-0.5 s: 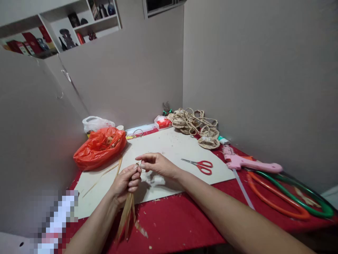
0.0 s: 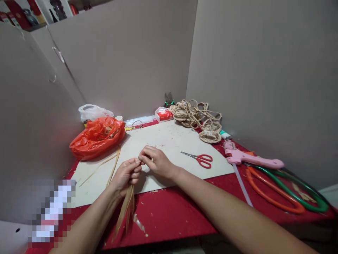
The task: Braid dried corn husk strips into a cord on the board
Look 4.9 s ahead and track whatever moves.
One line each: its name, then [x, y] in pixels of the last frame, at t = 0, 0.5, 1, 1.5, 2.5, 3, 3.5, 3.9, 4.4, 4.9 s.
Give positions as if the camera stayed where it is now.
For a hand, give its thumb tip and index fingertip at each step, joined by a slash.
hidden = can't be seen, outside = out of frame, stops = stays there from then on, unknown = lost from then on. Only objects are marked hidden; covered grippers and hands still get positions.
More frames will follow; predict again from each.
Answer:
bundle of dried corn husk strips: [128, 200] [131, 201] [129, 199] [130, 201] [126, 201] [124, 206] [125, 220] outside outside outside
red-handled scissors: [199, 159] [196, 161] [193, 162] [189, 161] [165, 179] [157, 186] [173, 214] outside outside outside
left hand: [142, 160]/[141, 164] [144, 164]/[144, 167] [140, 163]/[143, 164] [141, 164]/[145, 165] [140, 165]/[145, 166] [145, 175]/[149, 177] [159, 204]/[161, 203] outside outside outside
right hand: [140, 156]/[142, 162] [168, 134]/[168, 142] [204, 161]/[202, 157] [197, 164]/[205, 166] [167, 185]/[181, 183] [159, 191]/[174, 188] [176, 223]/[195, 224] outside outside outside

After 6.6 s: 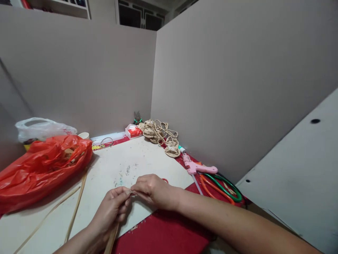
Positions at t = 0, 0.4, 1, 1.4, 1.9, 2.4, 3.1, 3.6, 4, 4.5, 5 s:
bundle of dried corn husk strips: [115, 227] [124, 217] [116, 219] [117, 220] [116, 221] [117, 219] [125, 208] [125, 207] [125, 207] [124, 208] [115, 220]
pile of braided husk cord: [160, 134] [160, 134] [160, 134] [160, 134] [160, 134] [160, 133] [151, 126] stops
spool of gold thread: hidden hidden hidden hidden hidden hidden hidden [162, 135] [163, 134] [163, 135] [171, 116]
right hand: [133, 194]/[133, 196] [136, 194]/[135, 196] [195, 146]/[196, 150] [202, 171]/[194, 153] [204, 168]/[193, 153] [171, 149]/[172, 148] [156, 128]/[156, 125] [168, 134]/[168, 136] [166, 139]/[165, 136] [163, 137]/[164, 136] [175, 119]/[174, 115]

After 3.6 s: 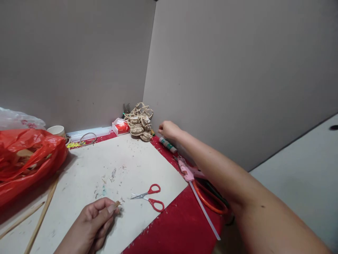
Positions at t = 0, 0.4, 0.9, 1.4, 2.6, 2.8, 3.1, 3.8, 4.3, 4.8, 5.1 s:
bundle of dried corn husk strips: [106, 229] [105, 230] [104, 232] [89, 253] [81, 237] outside stops
spool of gold thread: [153, 133] [153, 131] [154, 132] [170, 110] [113, 161] [111, 166] [106, 172] [89, 215] [71, 213] [52, 212] [52, 212]
left hand: [117, 204]/[117, 215] [118, 203]/[117, 216] [117, 203]/[118, 215] [113, 202]/[112, 210] [92, 212]/[90, 202] [65, 215]/[66, 225] [72, 209]/[69, 216] [84, 216]/[83, 212] [94, 232]/[88, 229] [91, 234]/[87, 236] [92, 246]/[90, 247]
right hand: [160, 132]/[160, 133] [157, 136]/[155, 134] [154, 134]/[155, 133] [174, 114]/[171, 110] [127, 165]/[119, 163] [124, 169]/[117, 168] [119, 177]/[111, 175] [95, 208]/[97, 199] [90, 222]/[88, 187] [89, 224]/[90, 182] [89, 238]/[85, 185]

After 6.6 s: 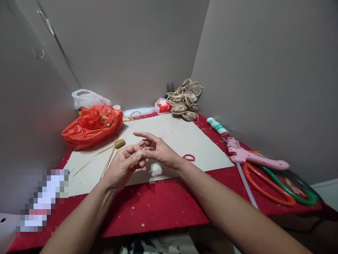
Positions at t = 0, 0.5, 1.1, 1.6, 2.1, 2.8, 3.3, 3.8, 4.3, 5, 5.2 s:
spool of gold thread: [120, 144] [120, 144] [120, 144] [120, 144] [120, 144] [132, 125] [133, 144] [136, 142] [139, 139] stops
left hand: [144, 153]/[142, 159] [142, 151]/[139, 155] [136, 151]/[136, 157] [119, 139]/[118, 142] [121, 137]/[119, 127] [130, 124]/[132, 115] [128, 141]/[131, 135] [132, 142]/[133, 135] [136, 145]/[134, 140] [136, 145]/[136, 136] [140, 147]/[136, 136]
right hand: [139, 154]/[134, 135] [138, 151]/[133, 136] [148, 136]/[144, 131] [150, 137]/[146, 130] [165, 123]/[159, 124] [161, 125]/[156, 136] [156, 142]/[148, 152] [151, 149]/[148, 159] [150, 143]/[147, 145] [153, 143]/[151, 147] [149, 144]/[148, 154]

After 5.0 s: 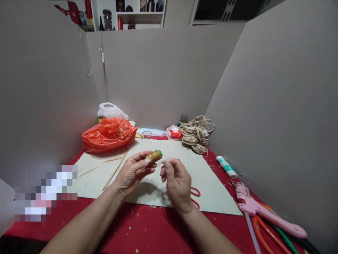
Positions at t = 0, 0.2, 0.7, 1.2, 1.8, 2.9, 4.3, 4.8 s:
spool of gold thread: [154, 157] [155, 157] [157, 160] [154, 155] [152, 157] [164, 155] [148, 163] [147, 163]
left hand: [151, 161]/[151, 154] [154, 164]/[152, 154] [158, 170]/[155, 157] [153, 163]/[150, 153] [150, 159]/[149, 154] [150, 160]/[148, 153] [145, 152]/[154, 159] [144, 155]/[148, 160]
right hand: [166, 164]/[162, 168] [162, 164]/[158, 173] [160, 163]/[159, 175] [169, 160]/[161, 168] [172, 162]/[169, 175] [164, 160]/[170, 155] [169, 159]/[165, 161] [159, 165]/[158, 164]

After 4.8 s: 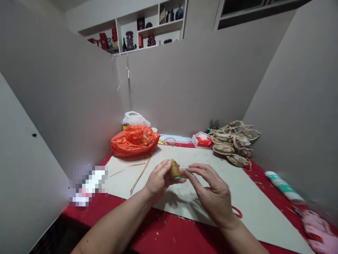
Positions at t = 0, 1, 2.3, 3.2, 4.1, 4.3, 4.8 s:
spool of gold thread: [175, 170] [175, 166] [179, 164] [176, 164] [179, 164] [180, 166] [182, 167]
left hand: [172, 162]/[176, 167] [170, 160]/[178, 162] [174, 165]/[175, 163] [172, 164]/[176, 162] [175, 167]/[177, 158] [177, 168]/[177, 162] [182, 171]/[176, 164]
right hand: [189, 174]/[187, 172] [196, 181]/[198, 191] [189, 181]/[191, 193] [188, 181]/[190, 185] [183, 183]/[190, 175] [184, 180]/[191, 171] [196, 177]/[193, 174]

